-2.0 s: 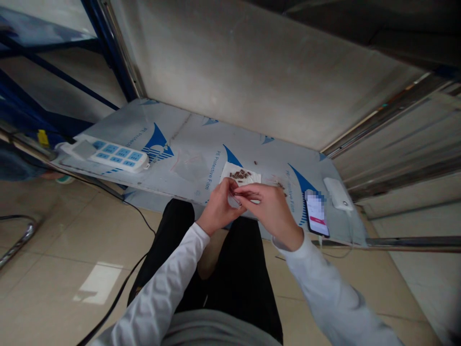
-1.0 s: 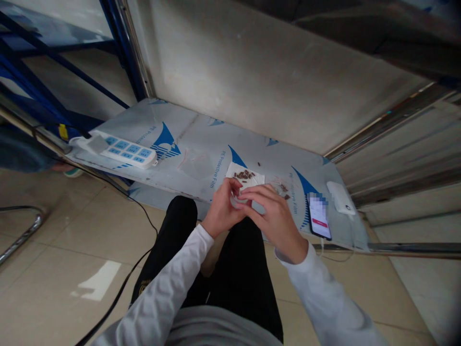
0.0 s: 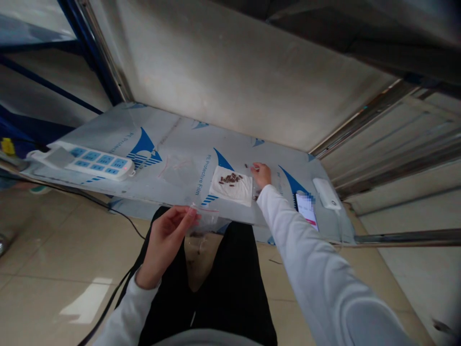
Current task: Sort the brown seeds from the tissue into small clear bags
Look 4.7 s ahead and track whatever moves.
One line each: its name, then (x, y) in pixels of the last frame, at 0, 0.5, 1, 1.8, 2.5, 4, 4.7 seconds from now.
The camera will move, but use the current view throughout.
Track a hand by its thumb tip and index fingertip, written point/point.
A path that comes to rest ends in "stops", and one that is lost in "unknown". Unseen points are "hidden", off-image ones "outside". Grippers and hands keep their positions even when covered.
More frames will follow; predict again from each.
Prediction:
small clear zip bag: (203, 223) (203, 210) (232, 207) (241, 215) (233, 205) (220, 218) (227, 225)
single brown seed: (246, 165) (236, 160) (239, 191) hidden hidden hidden hidden
left hand: (197, 213)/(195, 214) (197, 197)/(198, 198) (229, 191)/(227, 191) (230, 197)/(229, 193) (220, 195)/(219, 192) (214, 202)/(214, 202) (227, 214)/(226, 213)
right hand: (252, 169)/(252, 165) (236, 163)/(237, 162) (244, 193)/(237, 190) (240, 207)/(237, 201) (244, 174)/(238, 170) (229, 207)/(227, 188) (233, 217)/(234, 216)

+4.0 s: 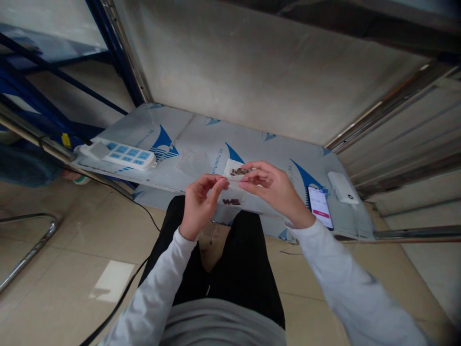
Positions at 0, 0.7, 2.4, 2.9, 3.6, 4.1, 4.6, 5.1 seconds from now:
small clear zip bag: (233, 194) (239, 202) hidden (277, 182) stops
small clear zip bag: hidden hidden (174, 167) (219, 195) (222, 204) (224, 207) (213, 206) (214, 210)
left hand: (227, 182)/(227, 183) (238, 193)/(238, 194) (178, 170)/(176, 169) (215, 190)/(211, 187) (221, 197)/(219, 201) (220, 206)/(215, 220) (222, 223)/(218, 186) (220, 213)/(216, 200)
right hand: (240, 186)/(239, 172) (244, 195)/(245, 196) unknown

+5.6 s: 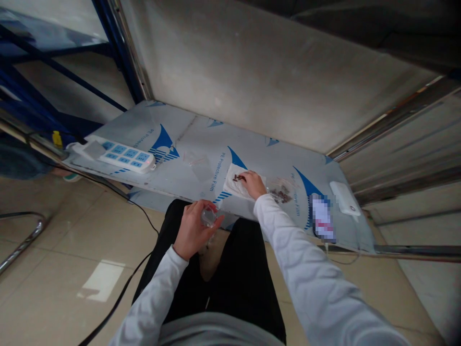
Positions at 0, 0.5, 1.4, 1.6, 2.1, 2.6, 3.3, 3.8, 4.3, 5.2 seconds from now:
small clear zip bag: (208, 217) (212, 213) (230, 202) (240, 203) (245, 210) (230, 218) (222, 212) (226, 212) (236, 212) (242, 221)
left hand: (220, 217)/(214, 211) (222, 211)/(216, 206) (240, 202)/(234, 195) (252, 204)/(247, 195) (251, 209)/(251, 200) (237, 218)/(235, 209) (234, 208)/(226, 205) (238, 209)/(231, 203) (243, 212)/(239, 202) (238, 207)/(237, 206)
right hand: (242, 179)/(238, 177) (245, 181)/(242, 180) (249, 180)/(247, 178) (249, 202)/(243, 198) (245, 204)/(240, 204) (231, 219)/(221, 216) (239, 183)/(237, 181) (236, 204)/(236, 200) (242, 217)/(235, 211) (249, 213)/(250, 202)

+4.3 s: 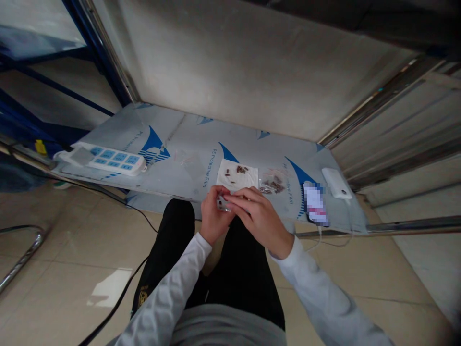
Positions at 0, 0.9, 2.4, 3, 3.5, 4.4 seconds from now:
small clear zip bag: (223, 204) (229, 212) (242, 212) (277, 184) (273, 181) (273, 181)
small clear zip bag: hidden hidden hidden (186, 160) (183, 161) (216, 209)
left hand: (233, 204)/(228, 195) (227, 199)/(226, 199) (230, 194)/(234, 203) (189, 168)/(187, 163) (188, 168)/(187, 166) (217, 204)/(213, 203)
right hand: (230, 208)/(224, 203) (238, 204)/(239, 194) (259, 197)/(255, 195) (280, 187)/(285, 181) (259, 196)/(258, 190) (223, 205)/(212, 202)

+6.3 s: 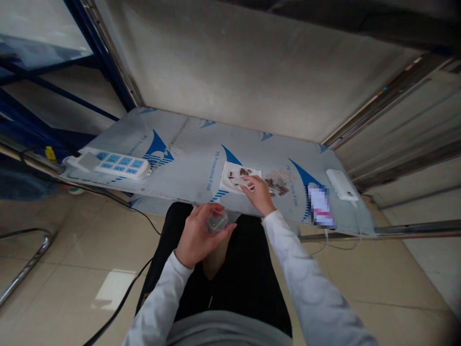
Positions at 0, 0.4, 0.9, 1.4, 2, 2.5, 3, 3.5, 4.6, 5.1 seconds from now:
small clear zip bag: (217, 221) (207, 218) (203, 216) (206, 211) (236, 206) (231, 206) (209, 207) (212, 204) (239, 222) (232, 218)
left hand: (231, 225)/(222, 210) (225, 225)/(217, 208) (222, 222)/(214, 206) (224, 215)/(214, 202) (248, 211)/(239, 199) (245, 209)/(235, 200) (223, 209)/(213, 201) (225, 205)/(215, 199) (233, 201)/(232, 200) (232, 201)/(229, 202)
right hand: (240, 187)/(238, 182) (234, 181)/(232, 182) (232, 170)/(230, 170) (232, 173)/(227, 171) (239, 206)/(232, 200) (230, 207)/(225, 205) (248, 174)/(245, 172) (248, 172)/(247, 172) (245, 200)/(243, 204) (239, 205)/(237, 193)

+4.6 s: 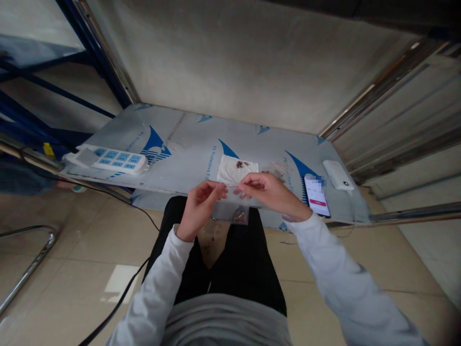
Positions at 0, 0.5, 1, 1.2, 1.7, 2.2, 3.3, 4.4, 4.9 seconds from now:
small clear zip bag: (231, 208) (225, 205) (230, 205) (233, 208) (240, 211) (269, 190) (281, 173) stops
small clear zip bag: hidden hidden hidden hidden hidden hidden (225, 201) (226, 209) (229, 209)
left hand: (226, 189)/(225, 189) (225, 189)/(223, 191) (228, 198)/(228, 200) (232, 202)/(232, 202) (236, 203)/(237, 205) (208, 168)/(213, 173) (223, 186)/(225, 193) (226, 202)/(224, 200) (227, 201)/(226, 201)
right hand: (238, 188)/(237, 193) (232, 193)/(231, 182) (235, 198)/(234, 199) (238, 201)/(241, 206) (246, 205)/(245, 208) (272, 176)/(271, 172) (226, 200)/(224, 190) (230, 204)/(225, 199) (234, 206)/(225, 200)

